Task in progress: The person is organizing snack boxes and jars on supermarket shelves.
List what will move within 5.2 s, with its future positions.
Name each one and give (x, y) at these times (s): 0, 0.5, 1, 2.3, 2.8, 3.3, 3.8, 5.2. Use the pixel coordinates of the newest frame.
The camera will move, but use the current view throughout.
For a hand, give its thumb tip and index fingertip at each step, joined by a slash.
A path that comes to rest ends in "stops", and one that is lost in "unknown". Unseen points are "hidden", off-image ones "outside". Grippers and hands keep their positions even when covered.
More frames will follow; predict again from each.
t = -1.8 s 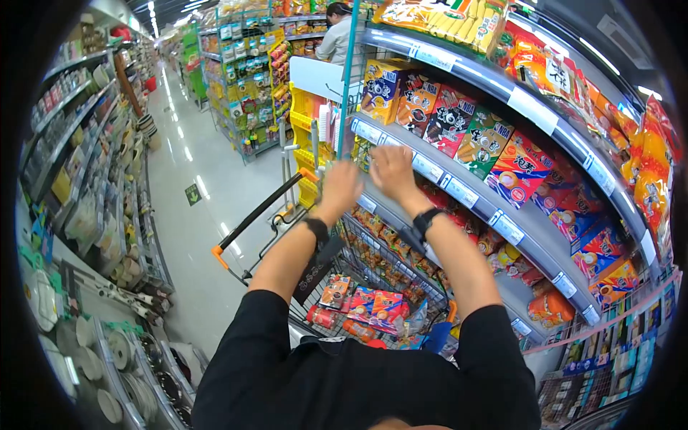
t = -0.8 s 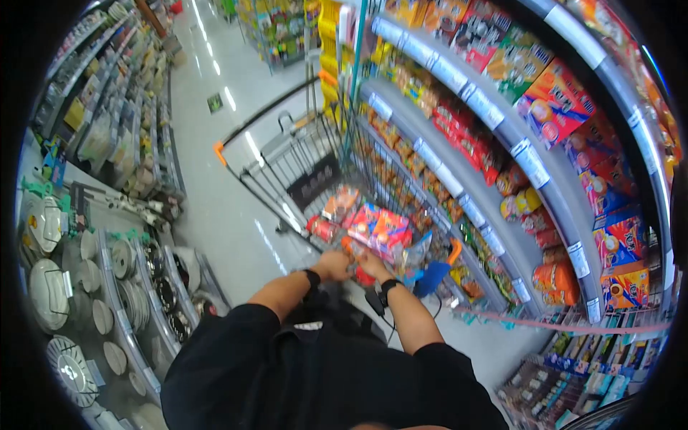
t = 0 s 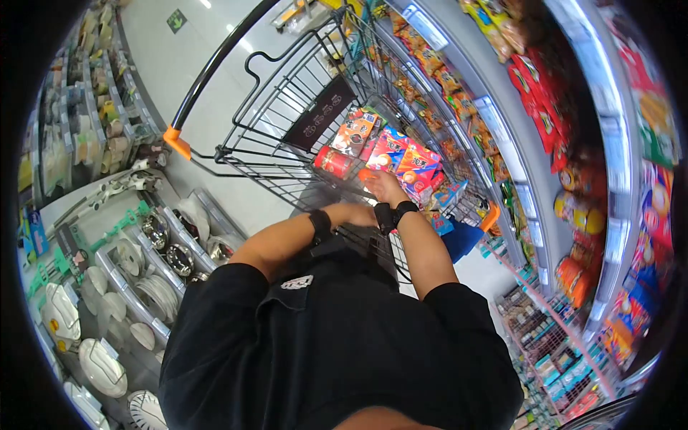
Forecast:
clear snack jar with red lid and label: (334, 162) (337, 166) (339, 163) (521, 422) outside (519, 428) (527, 396) (562, 317)
left hand: (381, 228)/(380, 221) (332, 173)/(325, 171) (339, 164)/(333, 167) outside outside/(554, 427) outside/(568, 379) (494, 420)/(582, 318) (525, 315)/(560, 266)
right hand: (373, 169)/(368, 173) (354, 163)/(353, 169) (348, 155)/(348, 161) (470, 424)/(518, 392) (453, 411)/outside (456, 398)/outside (454, 371)/(541, 397) (502, 326)/(576, 319)

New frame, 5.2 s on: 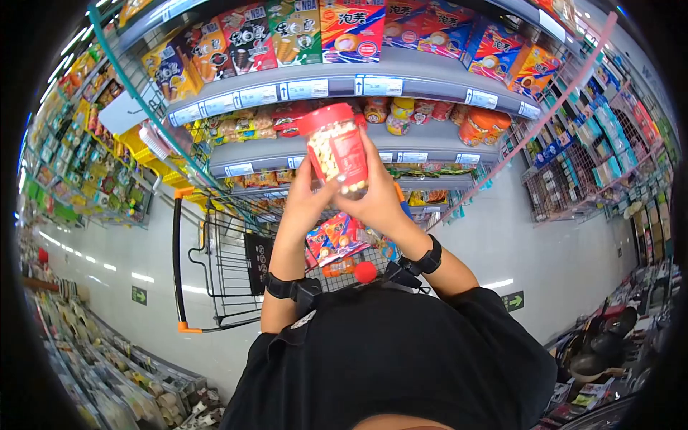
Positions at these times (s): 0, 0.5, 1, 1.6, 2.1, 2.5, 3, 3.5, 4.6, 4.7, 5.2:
clear snack jar with red lid and label: (335, 148) (389, 160) (397, 165) (442, 142) (434, 121) (429, 124) stops
left hand: (338, 178)/(324, 148) (387, 193)/(370, 156) (397, 167)/(394, 158) (441, 151)/(435, 139) (432, 128)/(425, 113) (429, 131)/(419, 117) (428, 131)/(414, 121) (399, 171)/(393, 159) (335, 289)/(327, 290) (338, 289)/(328, 290) (338, 292)/(333, 294)
right hand: (331, 197)/(360, 132) (394, 191)/(409, 154) (409, 194)/(432, 158) (445, 154)/(456, 133) (433, 130)/(449, 113) (434, 131)/(447, 111) (432, 130)/(448, 109) (430, 164)/(437, 144) (358, 306)/(359, 299) (361, 307)/(361, 299) (369, 303)/(361, 299)

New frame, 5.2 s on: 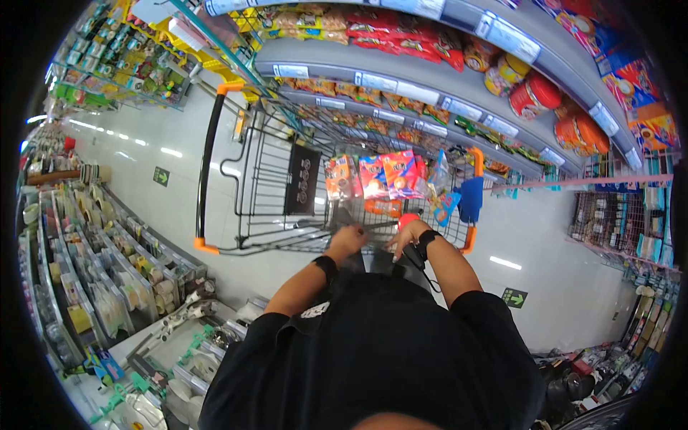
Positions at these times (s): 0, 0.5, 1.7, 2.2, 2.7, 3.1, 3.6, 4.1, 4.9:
orange NBA wafer roll box: (339, 177) (339, 177) (386, 181) (461, 262) (481, 309) (481, 316) (491, 279) (510, 286) (510, 264)
left hand: (366, 235)/(361, 234) (329, 194)/(327, 202) (362, 197)/(369, 196) (420, 278)/(452, 221) (438, 275)/(504, 267) (454, 286)/(519, 292) (470, 272)/(524, 267) (497, 281)/(537, 273) (479, 271)/(541, 249)
right hand: (393, 259)/(386, 248) (347, 187)/(352, 189) (390, 190)/(402, 178) (487, 331)/(510, 268) (470, 377)/(529, 338) (476, 367)/(530, 343) outside unknown

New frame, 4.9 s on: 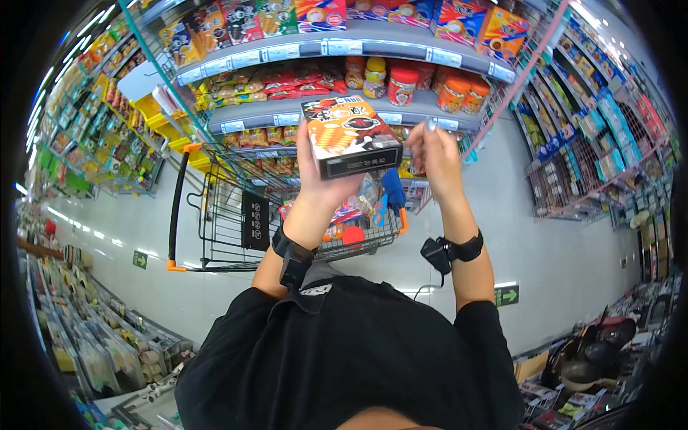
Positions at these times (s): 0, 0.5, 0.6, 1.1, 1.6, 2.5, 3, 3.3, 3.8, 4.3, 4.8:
orange NBA wafer roll box: (350, 135) (329, 112) (320, 102) (251, 65) (209, 28) stops
left hand: (301, 120)/(352, 106) (290, 118)/(306, 102) (280, 114)/(285, 99) (240, 106)/(211, 73) (205, 58)/(175, 41) (213, 63)/(192, 49) (211, 64)/(195, 49) (213, 63)/(196, 50) (214, 64)/(197, 50) (213, 66)/(197, 50) (228, 132)/(217, 118)
right hand: (422, 127)/(407, 137) (362, 147)/(349, 124) (349, 141)/(343, 114) (268, 89)/(270, 67) (220, 39)/(223, 29) (221, 47)/(225, 29) (221, 46)/(227, 35) (221, 46)/(226, 38) (223, 45)/(227, 37) (222, 45)/(228, 34) (216, 51)/(221, 34)

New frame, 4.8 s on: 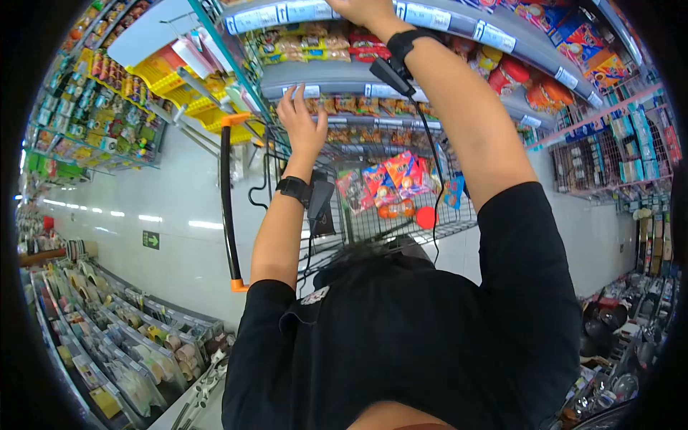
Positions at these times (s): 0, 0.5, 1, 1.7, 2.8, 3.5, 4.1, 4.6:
pink and orange cream puff box: (405, 174) (404, 171) (402, 168) (398, 179) (398, 164) (553, 102) (546, 41) (492, 9)
left hand: (319, 108)/(303, 87) (356, 198)/(349, 205) (393, 197)/(392, 197) (397, 197)/(400, 199) (418, 205)/(423, 186) (519, 160)/(546, 134) (521, 85)/(527, 38) (476, 12)/outside
right hand: outside (390, 164)/(386, 148) (405, 185)/(410, 169) (402, 179)/(412, 172) (405, 183)/(387, 182) (559, 149)/(545, 115) (538, 80)/(556, 59) (504, 24)/(526, 3)

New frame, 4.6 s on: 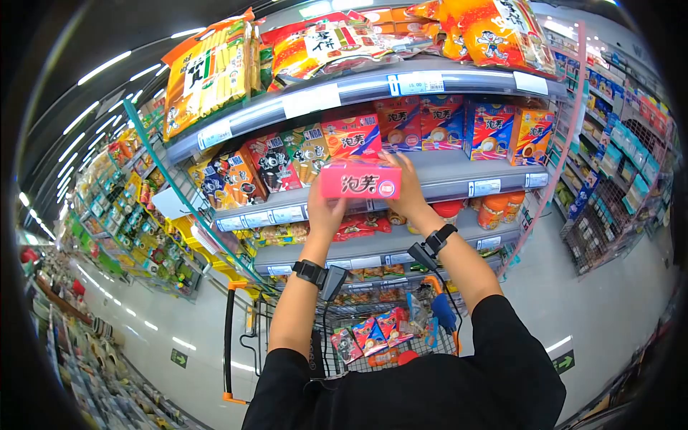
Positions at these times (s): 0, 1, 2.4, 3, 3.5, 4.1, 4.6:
pink and orange cream puff box: (361, 181) (355, 151) stops
left hand: (346, 194)/(332, 174) (348, 184)/(326, 166) (345, 185)/(326, 163) (347, 199)/(325, 172) (352, 339)/(338, 327) (336, 365)/(338, 362) (346, 357)/(343, 357)
right hand: (377, 187)/(379, 158) (375, 176)/(392, 148) (371, 178)/(388, 150) (372, 182)/(389, 149) (361, 297)/(356, 284) (366, 359)/(373, 358) (348, 353)/(355, 345)

